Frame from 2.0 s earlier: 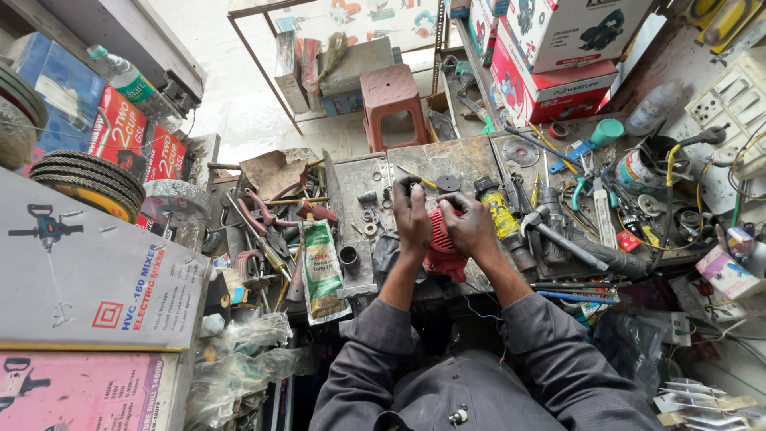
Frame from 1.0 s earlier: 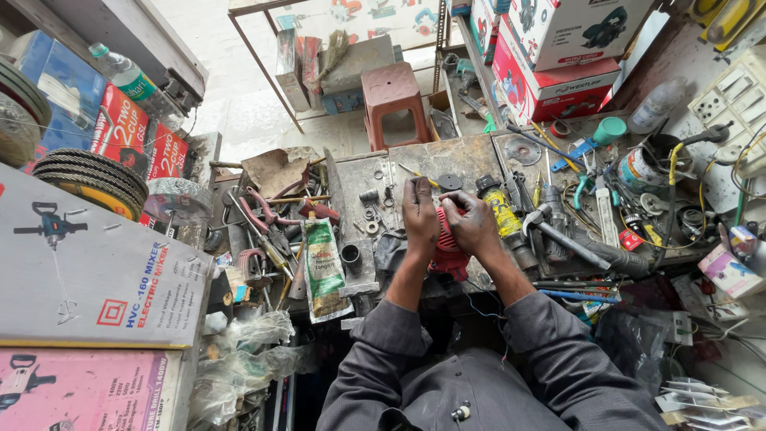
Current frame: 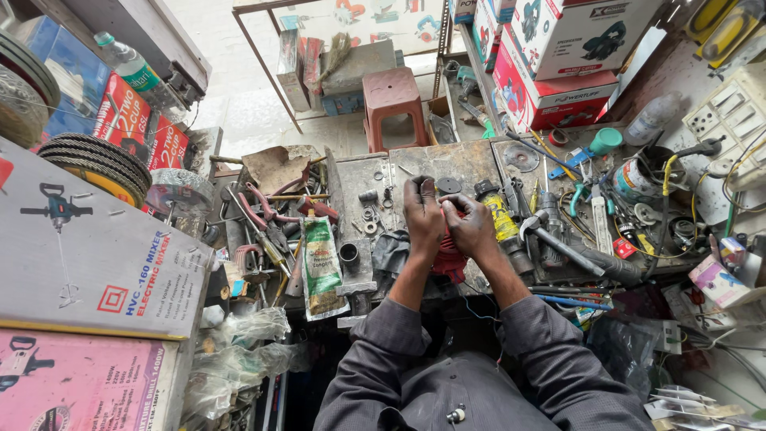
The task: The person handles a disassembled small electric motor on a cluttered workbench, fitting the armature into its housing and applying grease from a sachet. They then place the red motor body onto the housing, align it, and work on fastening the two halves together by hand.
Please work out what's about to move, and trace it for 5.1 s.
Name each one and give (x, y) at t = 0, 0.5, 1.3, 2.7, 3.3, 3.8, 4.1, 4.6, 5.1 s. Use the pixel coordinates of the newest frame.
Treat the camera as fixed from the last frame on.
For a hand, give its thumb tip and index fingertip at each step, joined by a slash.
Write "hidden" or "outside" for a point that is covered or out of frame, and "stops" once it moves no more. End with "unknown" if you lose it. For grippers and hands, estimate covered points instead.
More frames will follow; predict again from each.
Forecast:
left hand: (428, 177)/(434, 181) (426, 177)/(433, 183) (430, 180)/(424, 200) (429, 181)/(434, 187) (428, 178)/(433, 185) (431, 182)/(429, 203) (420, 182)/(426, 197) (428, 177)/(429, 195) (422, 175)/(424, 206)

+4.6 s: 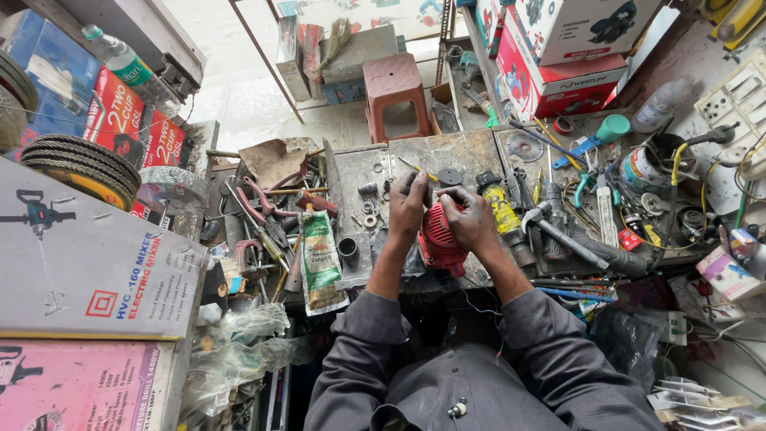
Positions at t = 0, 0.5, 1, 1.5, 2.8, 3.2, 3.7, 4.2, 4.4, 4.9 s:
left hand: (427, 170)/(429, 187) (421, 167)/(424, 199) (438, 172)/(431, 196) (385, 172)/(393, 198) (463, 247)/(435, 234) (451, 255)/(440, 224) (442, 247)/(438, 230) (440, 254)/(444, 236) (441, 257)/(449, 232) (446, 257)/(444, 226)

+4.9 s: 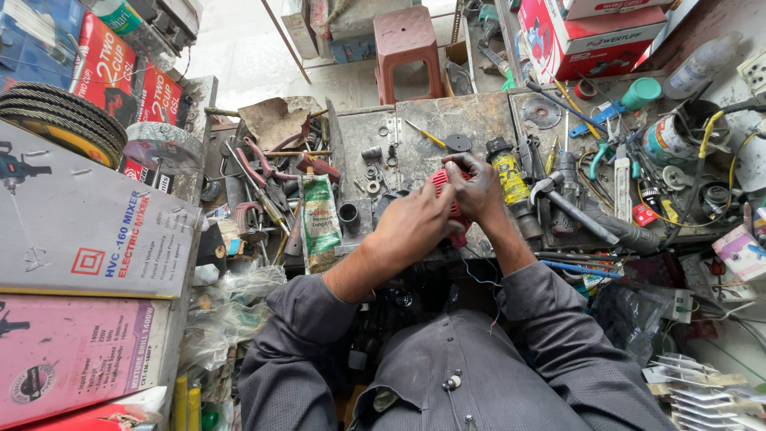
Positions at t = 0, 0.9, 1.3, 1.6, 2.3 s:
left hand: (447, 226)/(448, 194) (449, 231)/(435, 198) (450, 225)/(442, 205) (437, 218)/(439, 204) (432, 221)/(443, 204)

